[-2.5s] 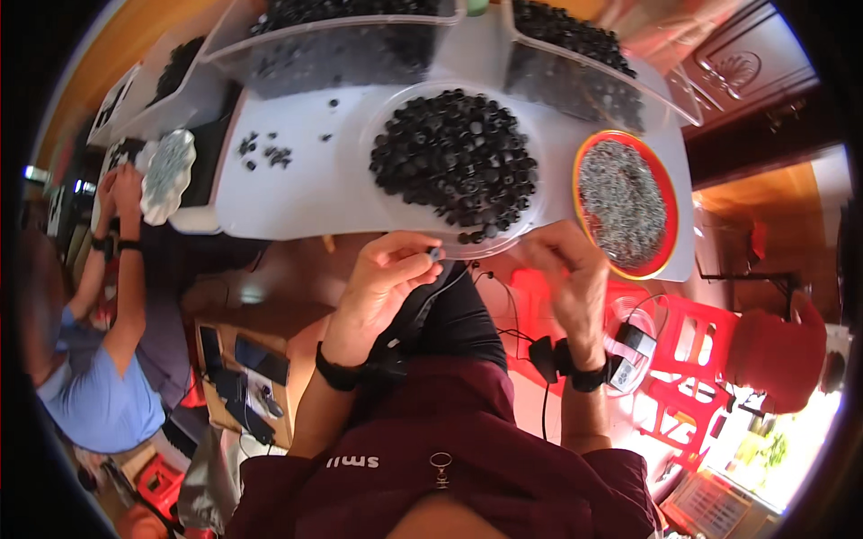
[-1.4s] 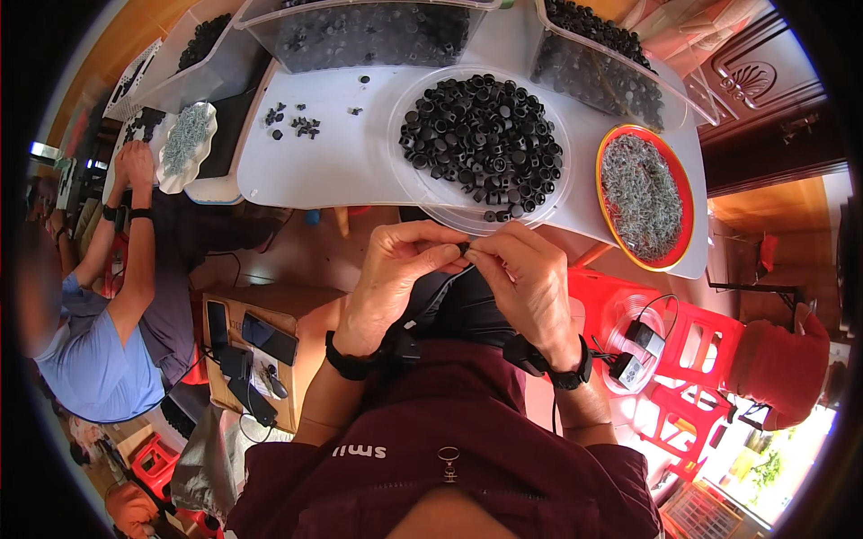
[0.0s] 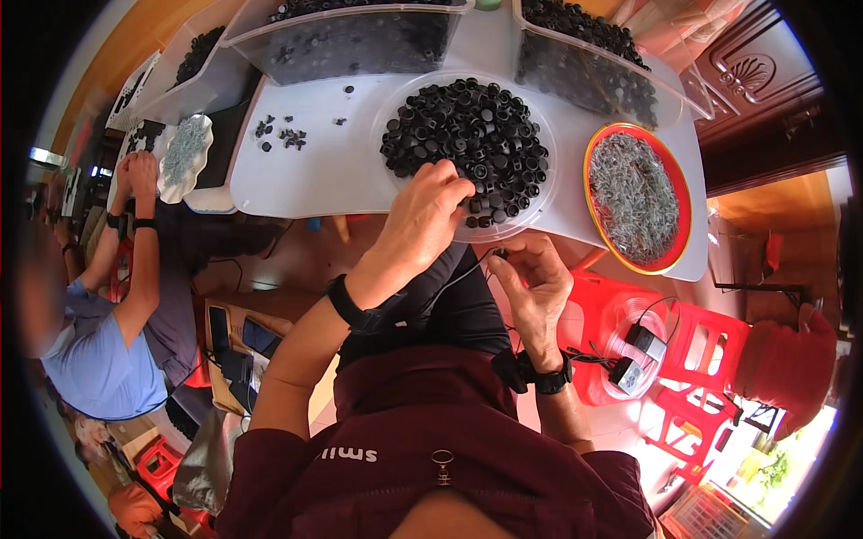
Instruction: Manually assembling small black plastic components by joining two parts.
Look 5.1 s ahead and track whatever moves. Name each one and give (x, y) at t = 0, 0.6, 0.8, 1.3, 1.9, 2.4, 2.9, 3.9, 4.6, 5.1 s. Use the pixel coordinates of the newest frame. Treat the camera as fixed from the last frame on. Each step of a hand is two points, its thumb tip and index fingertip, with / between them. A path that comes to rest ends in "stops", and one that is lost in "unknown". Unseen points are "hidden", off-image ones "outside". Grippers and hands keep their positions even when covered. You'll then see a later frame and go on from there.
small black plastic insert: (500, 253) (492, 251) (481, 242) (458, 244) (448, 244) (443, 239) hidden hidden hidden hidden
round black plastic cap: hidden hidden (418, 216) (418, 227) (434, 235) (438, 235) (441, 238) (446, 248) stops
left hand: (458, 210)/(470, 193) (451, 204)/(454, 190) (422, 228)/(423, 203) (402, 226)/(417, 210) (412, 229)/(433, 213) (421, 233)/(436, 218) (426, 241)/(437, 219) (432, 255)/(440, 230) (435, 253)/(443, 233) (438, 252)/(445, 235)
right hand: (493, 263)/(506, 248) (482, 261)/(496, 246) (473, 252)/(487, 235) (451, 254)/(463, 234) (452, 256)/(459, 238) (452, 252)/(455, 238) (448, 254)/(459, 243) (456, 265)/(459, 259) stops

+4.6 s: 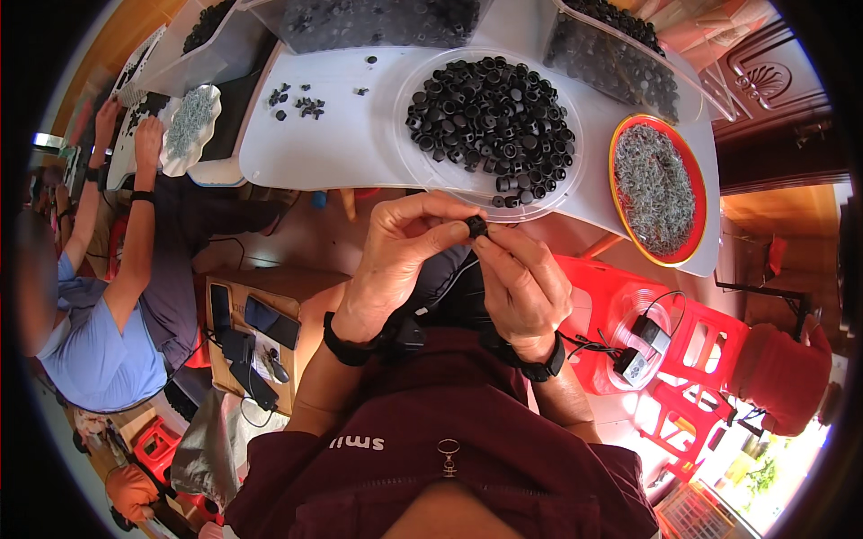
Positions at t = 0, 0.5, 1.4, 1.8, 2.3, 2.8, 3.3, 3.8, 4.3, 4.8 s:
round black plastic cap: (476, 226) (474, 225) (469, 205) (475, 204) (476, 202) outside hidden hidden hidden hidden
left hand: (463, 232)/(473, 211) (466, 231)/(474, 213) (458, 217)/(466, 197) (460, 221)/(473, 187) (456, 224)/(472, 184) (433, 222)/(440, 194) (428, 220)/(435, 204) (425, 220)/(433, 207) (442, 206)/(447, 178) (443, 207)/(450, 191)
right hand: (487, 247)/(486, 239) (486, 245)/(484, 236) (468, 221)/(476, 210) (471, 214)/(480, 199) (472, 207)/(480, 192) (647, 20)/outside (473, 175)/(476, 166) (466, 171)/(465, 164) (472, 202)/(489, 181) (466, 220)/(471, 204)

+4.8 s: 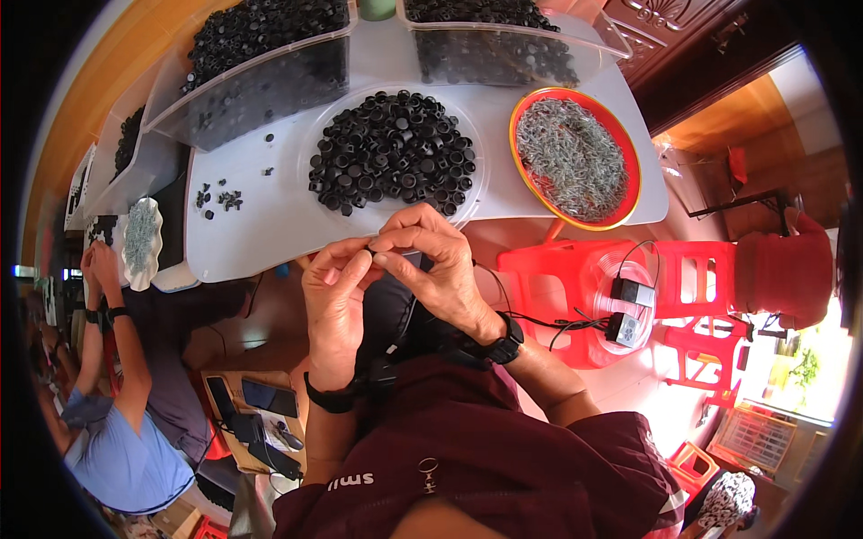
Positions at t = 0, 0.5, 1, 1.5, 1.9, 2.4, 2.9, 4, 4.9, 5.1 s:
small black plastic insert: (371, 252) (363, 255) (374, 260) (370, 260) (367, 262) (376, 264) (373, 268) (357, 265) (380, 258) (400, 247)
small metal spring: hidden hidden hidden hidden hidden hidden (377, 261) (361, 261) (386, 255) (403, 245)
left hand: (360, 257)/(363, 240) (350, 260)/(353, 244) (361, 266)/(368, 246) (359, 265)/(363, 248) (355, 267)/(358, 250) (360, 269)/(367, 252) (359, 273)/(364, 257) (342, 274)/(345, 258) (361, 258)/(364, 248) (359, 222)/(356, 205)
right hand: (384, 261)/(380, 246) (563, 180)/(568, 170) (566, 174)/(566, 164) (559, 180)/(559, 170) (569, 167)/(568, 158) (422, 251)/(415, 239) (382, 262)/(381, 253) (400, 243)/(392, 227) (385, 269)/(382, 250) (399, 259)/(398, 240)

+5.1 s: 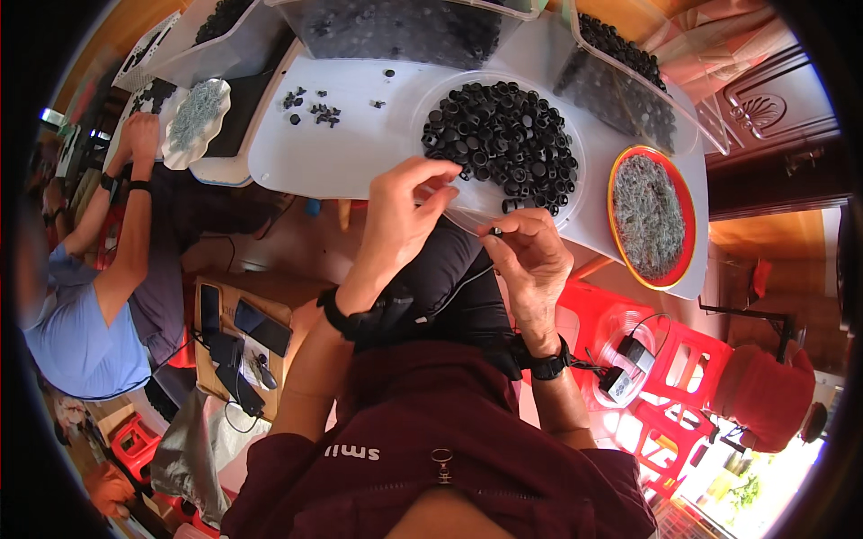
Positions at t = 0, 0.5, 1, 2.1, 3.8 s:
round black plastic cap: hidden hidden (456, 226) (464, 242) (466, 254)
left hand: (457, 192)/(462, 174) (467, 182)/(474, 171) (438, 218)/(460, 206) (446, 237)/(460, 223) (450, 254)/(463, 238)
right hand: (487, 242)/(496, 224) (496, 250)/(506, 235) (488, 260)/(497, 241) (469, 257)/(476, 244) (477, 270)/(479, 265)

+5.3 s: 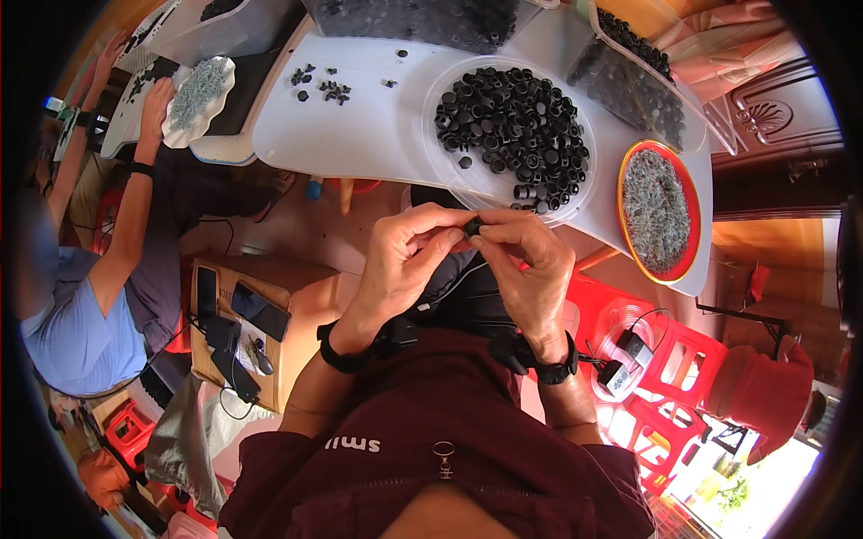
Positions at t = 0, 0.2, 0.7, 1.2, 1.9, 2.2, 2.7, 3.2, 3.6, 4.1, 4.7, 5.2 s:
round black plastic cap: (472, 228) (477, 229) (481, 228) (474, 224) (474, 230) (477, 231) (467, 233) (474, 241) (477, 283) (456, 317) (692, 152) hidden
left hand: (458, 231)/(472, 217) (457, 234)/(475, 218) (465, 233)/(480, 216) (456, 228)/(473, 213) (474, 250)/(476, 219) (477, 248)/(477, 216) (445, 225)/(461, 219) (459, 231)/(478, 242) (459, 279)/(474, 294) (455, 335)/(467, 311) (426, 251)/(434, 230) (425, 141)/(420, 129)
right hand: (478, 242)/(484, 231) (477, 241)/(487, 226) (477, 237)/(487, 220) (466, 234)/(479, 217) (467, 238)/(486, 221) (469, 238)/(484, 222) (458, 250)/(470, 224) (471, 245)/(477, 223) (470, 277)/(467, 256) (462, 315)/(462, 307) (676, 150)/(692, 143) (524, 151)/(520, 138)

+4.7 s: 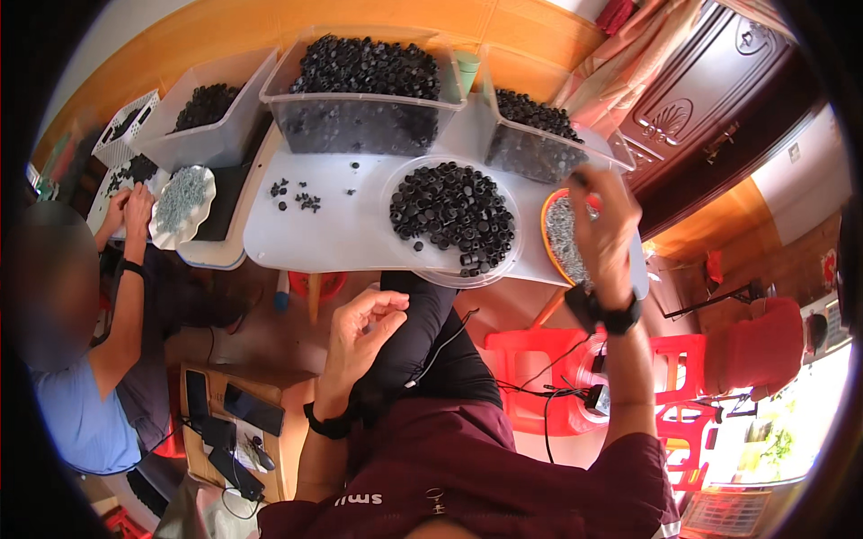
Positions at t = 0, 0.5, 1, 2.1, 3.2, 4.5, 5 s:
small black plastic insert: hidden hidden (423, 246) hidden (410, 291) (432, 299) (439, 296)
left hand: (402, 316)/(404, 299) (384, 233)/(378, 223) (379, 234)/(377, 228) (424, 292)/(421, 280) (408, 295)/(405, 281) (425, 299)/(424, 287) (439, 305)/(438, 293)
right hand: (568, 183)/(577, 173) (461, 225)/(455, 215) (424, 255)/(422, 242) (448, 301)/(443, 273) (584, 248)/(582, 237) (534, 250)/(538, 236) (445, 286)/(443, 268)

